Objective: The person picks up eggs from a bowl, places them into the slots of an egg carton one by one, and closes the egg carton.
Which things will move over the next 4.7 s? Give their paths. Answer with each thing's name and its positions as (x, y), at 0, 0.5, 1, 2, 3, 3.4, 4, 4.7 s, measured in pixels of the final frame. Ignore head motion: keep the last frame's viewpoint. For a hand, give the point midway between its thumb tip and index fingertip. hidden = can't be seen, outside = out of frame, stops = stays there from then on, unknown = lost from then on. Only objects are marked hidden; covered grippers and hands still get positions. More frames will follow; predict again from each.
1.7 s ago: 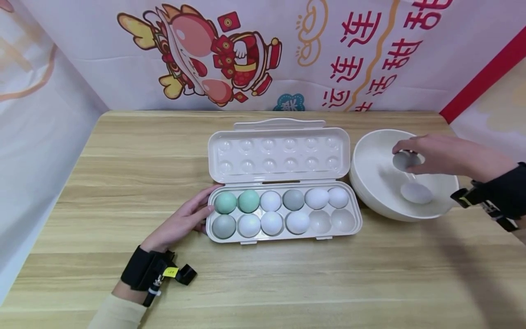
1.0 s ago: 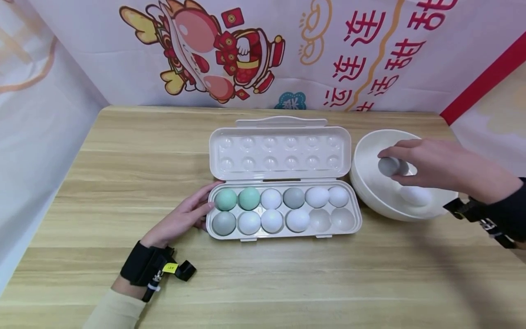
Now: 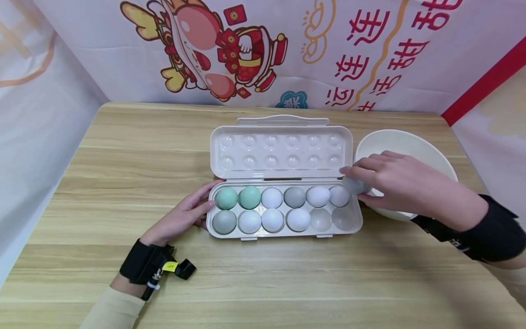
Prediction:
gray-green egg: (356, 184) (338, 196) (326, 211) (318, 220) stops
right hand: (346, 187) (333, 201) (322, 212) (313, 218) (323, 212) (344, 200) (370, 192) (393, 186)

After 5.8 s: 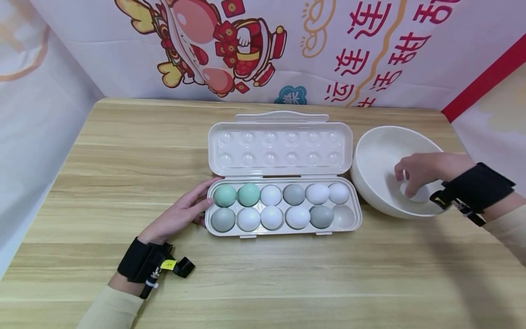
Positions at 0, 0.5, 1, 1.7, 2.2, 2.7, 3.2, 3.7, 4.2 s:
white egg: (415, 192) (413, 189) (402, 179) (398, 175) (386, 181) (372, 190) (352, 203) (345, 211) (344, 214)
right hand: (398, 188) (396, 188) (388, 181) (387, 180) (377, 185) (364, 196) (348, 207) (341, 214) (339, 216)

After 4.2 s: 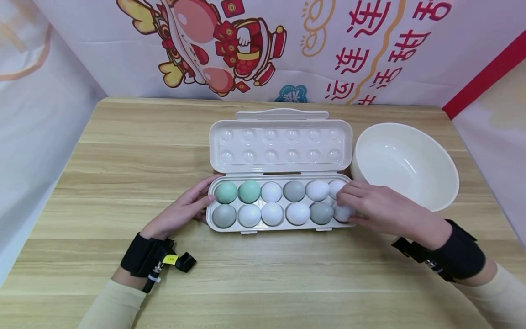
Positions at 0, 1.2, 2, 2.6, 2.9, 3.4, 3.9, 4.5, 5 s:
left hand: (216, 186) (217, 186) (219, 184) (218, 169) (220, 153) (225, 132) (232, 127) stops

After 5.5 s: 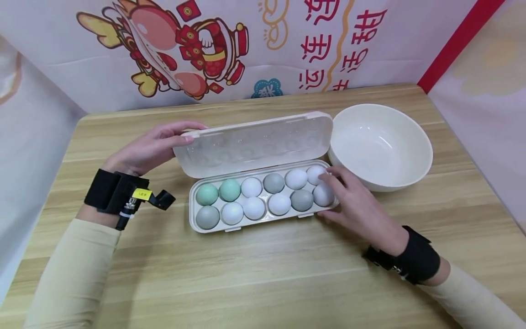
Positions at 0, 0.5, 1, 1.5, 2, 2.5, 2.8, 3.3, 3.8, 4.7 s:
white plastic egg carton with hinged lid: (260, 171) (262, 176) (263, 186) (265, 190) stops
left hand: (199, 134) (198, 152) (201, 182) (202, 198) (209, 215) (212, 218) (214, 214) (222, 208) (228, 202) (236, 207)
right hand: (315, 197) (317, 198) (328, 201) (342, 207) (343, 211) (328, 214) (327, 216) (325, 218) (325, 217) (310, 209)

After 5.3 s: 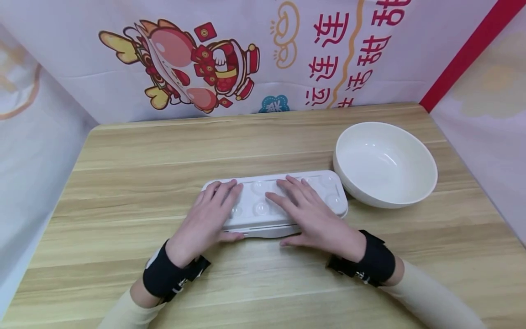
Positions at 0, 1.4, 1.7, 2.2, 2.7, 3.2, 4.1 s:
right hand: (270, 220) (238, 217) (238, 215) (238, 213) (248, 214) (272, 211) (297, 208)

